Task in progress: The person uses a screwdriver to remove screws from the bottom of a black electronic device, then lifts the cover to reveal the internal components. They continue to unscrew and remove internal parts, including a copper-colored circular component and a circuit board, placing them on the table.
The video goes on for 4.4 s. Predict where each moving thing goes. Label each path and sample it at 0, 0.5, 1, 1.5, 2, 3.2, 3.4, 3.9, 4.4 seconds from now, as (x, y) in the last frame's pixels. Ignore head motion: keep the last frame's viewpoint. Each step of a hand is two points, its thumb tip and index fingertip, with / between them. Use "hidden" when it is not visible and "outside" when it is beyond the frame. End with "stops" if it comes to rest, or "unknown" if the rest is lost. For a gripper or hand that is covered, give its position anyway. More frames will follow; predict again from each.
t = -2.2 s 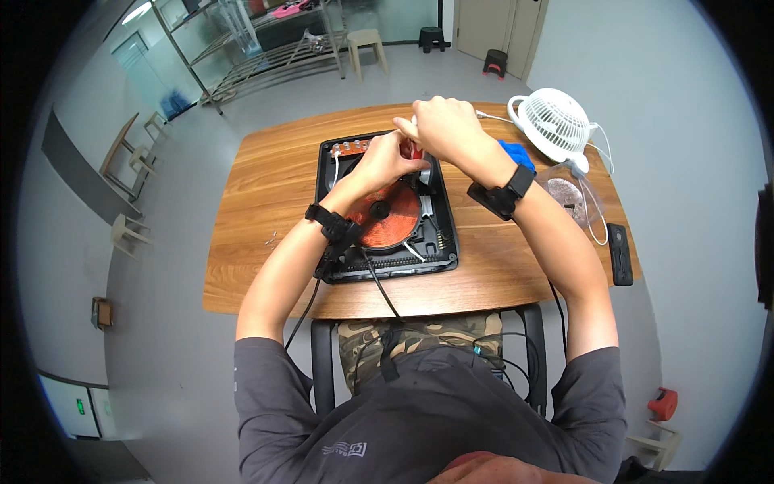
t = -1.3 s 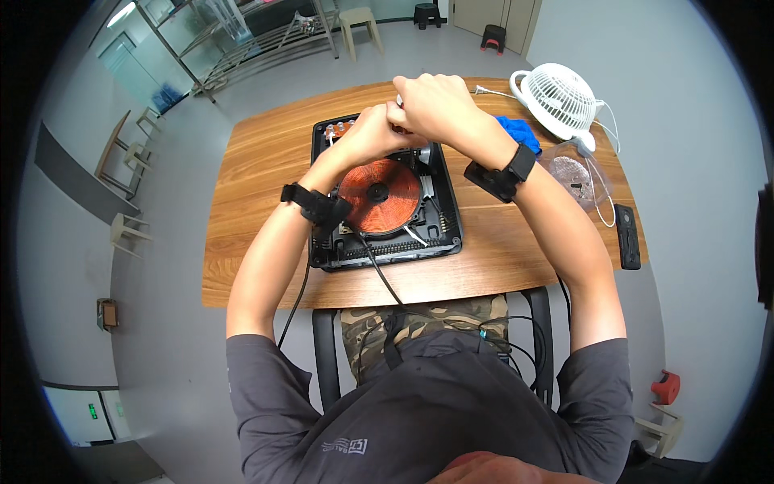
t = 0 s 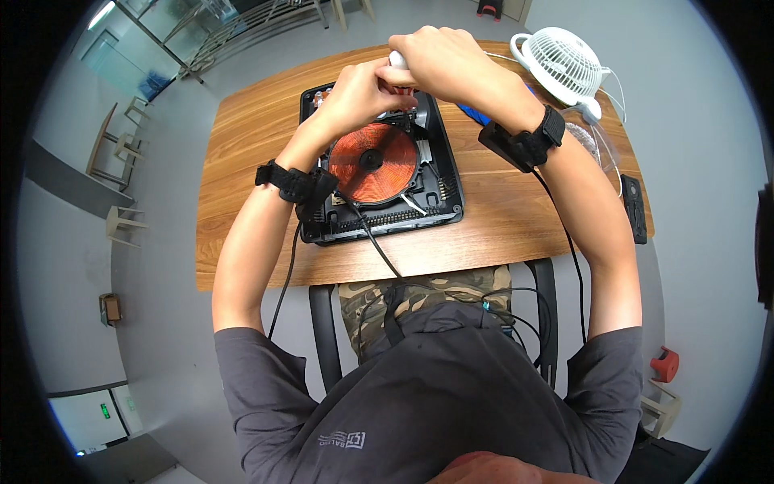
red and white screwdriver: (399, 70) (399, 71) (400, 70) (399, 70) (397, 71) (401, 79) (397, 70) (383, 74) (375, 75)
right hand: (386, 68)/(412, 63) (384, 69)/(412, 64) (388, 68)/(412, 61) (389, 69)/(414, 64) (391, 74)/(401, 59) (387, 71)/(415, 68) (387, 73)/(406, 62) (375, 70)/(391, 61) (373, 71)/(392, 64)

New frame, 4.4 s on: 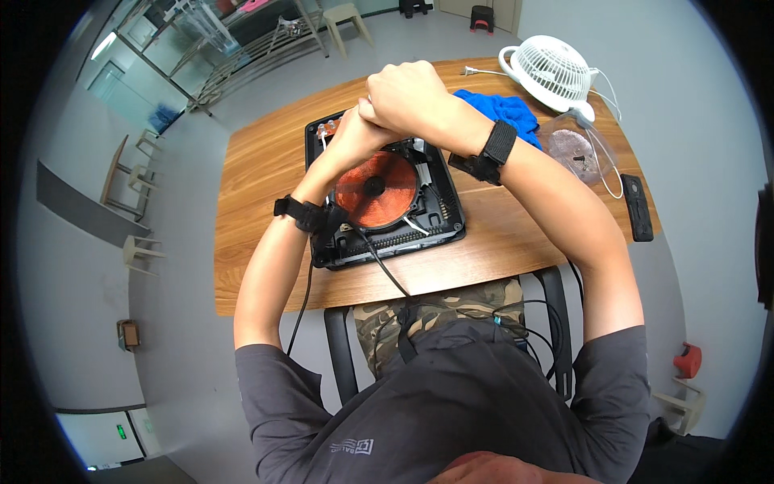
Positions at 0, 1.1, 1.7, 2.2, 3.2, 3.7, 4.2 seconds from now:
red and white screwdriver: (370, 106) (380, 113) (377, 112) (380, 116) (387, 98) stops
right hand: (367, 103)/(385, 94) (373, 109)/(399, 101) (373, 104)/(386, 88) (378, 104)/(394, 95) (376, 101)/(395, 79) (378, 107)/(390, 83) (383, 105)/(390, 75)

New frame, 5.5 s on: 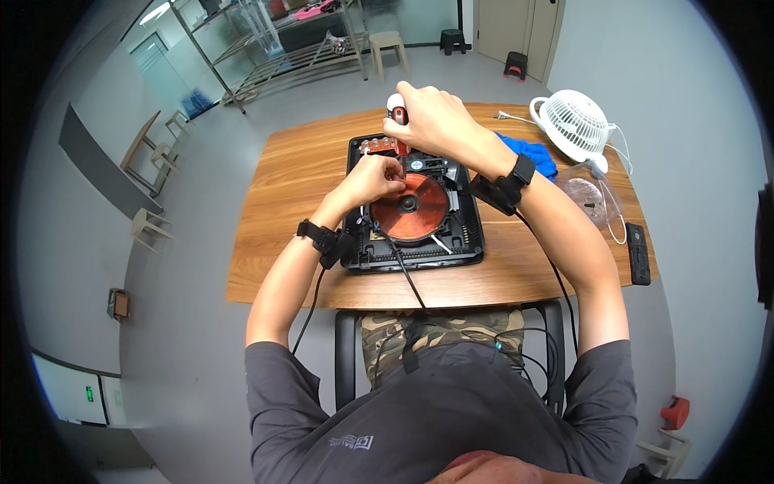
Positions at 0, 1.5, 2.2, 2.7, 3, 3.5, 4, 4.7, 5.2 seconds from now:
red and white screwdriver: (399, 131) (358, 172) (382, 182) (372, 188) (369, 188) (366, 189) (366, 188) (361, 190) (367, 199)
left hand: (401, 186)/(399, 180) (295, 225)/(292, 219) (377, 212)/(376, 197) (387, 220)/(378, 205) (384, 223)/(378, 199) (384, 223)/(378, 201) (390, 227)/(386, 199) (384, 222)/(380, 204) (388, 220)/(384, 206)
right hand: (391, 119)/(409, 107) (345, 168)/(362, 147) (365, 185)/(383, 159) (364, 193)/(376, 171) (362, 195)/(372, 172) (362, 197)/(373, 174) (351, 191)/(373, 174) (360, 191)/(371, 173) (359, 191)/(376, 173)

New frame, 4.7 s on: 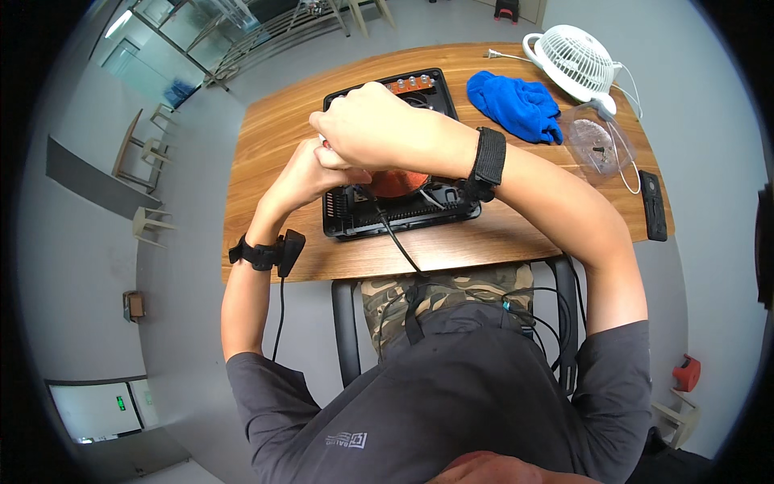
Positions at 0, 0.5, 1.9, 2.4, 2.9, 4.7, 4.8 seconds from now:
left hand: (362, 182)/(357, 162) (366, 179)/(362, 164) (354, 177)/(349, 160) (362, 178)/(361, 155) (357, 176)/(355, 161) (358, 165)/(358, 164) (357, 166)/(358, 164)

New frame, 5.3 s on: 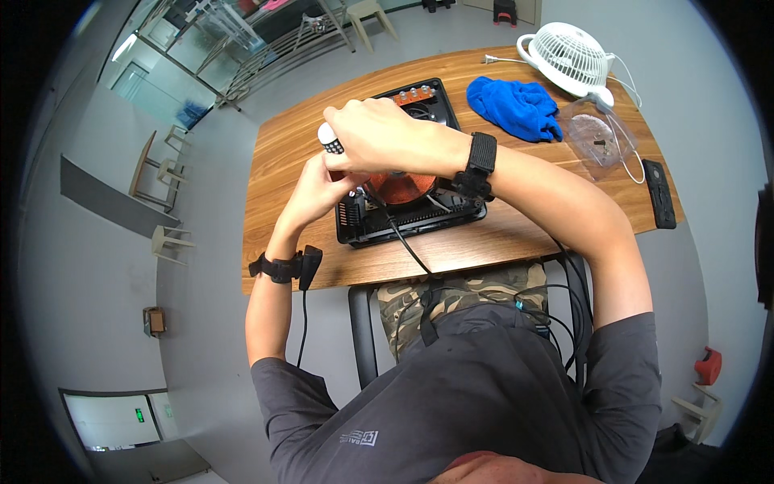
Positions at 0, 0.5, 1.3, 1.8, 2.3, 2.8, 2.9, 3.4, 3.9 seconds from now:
red and white screwdriver: (337, 154) (327, 150) (326, 119) (453, 126) (471, 142) (480, 141) (481, 144) (455, 143) (455, 143)
left hand: (362, 175)/(365, 173) (364, 200)/(364, 185) (296, 213)/(289, 209) (314, 218)/(310, 215) (318, 216)/(314, 210) (327, 177)/(322, 178) (338, 173)/(333, 174) (365, 173)/(359, 175) (370, 172)/(362, 169)
right hand: (333, 157)/(348, 131) (315, 139)/(332, 110) (385, 77)/(410, 70) (451, 106)/(471, 92) (462, 125)/(481, 114) (469, 127)/(487, 120) (468, 130)/(487, 122) (440, 130)/(451, 112) (416, 155)/(441, 140)

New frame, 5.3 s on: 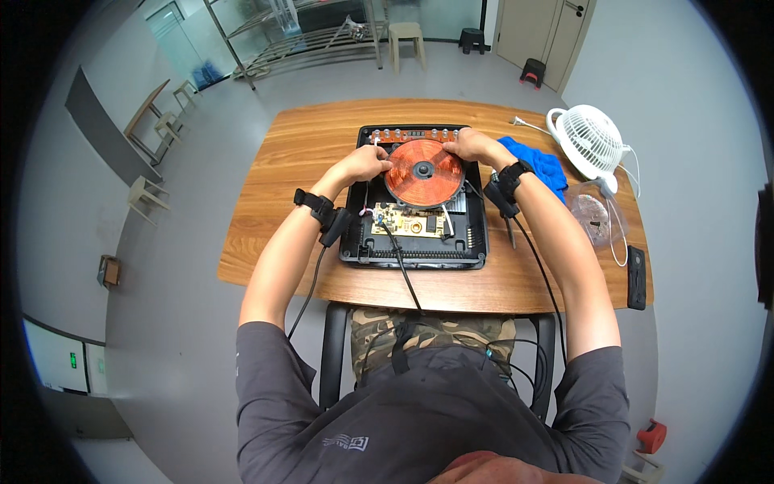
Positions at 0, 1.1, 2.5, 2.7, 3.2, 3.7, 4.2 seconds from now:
red and white screwdriver: (505, 215) (505, 215) (350, 168) (352, 172) (358, 175) (362, 172) (363, 168)
left hand: (391, 166)/(385, 168) (383, 162)/(378, 165) (380, 184)/(376, 169) (379, 188)/(375, 171) (382, 190)/(380, 172) (385, 189)/(380, 170) (378, 183)/(376, 171)
right hand: (441, 146)/(459, 151) (496, 165)/(512, 159) (351, 147)/(368, 130) (352, 154)/(367, 136) (357, 156)/(372, 140) (356, 155)/(372, 138) (365, 153)/(381, 143)

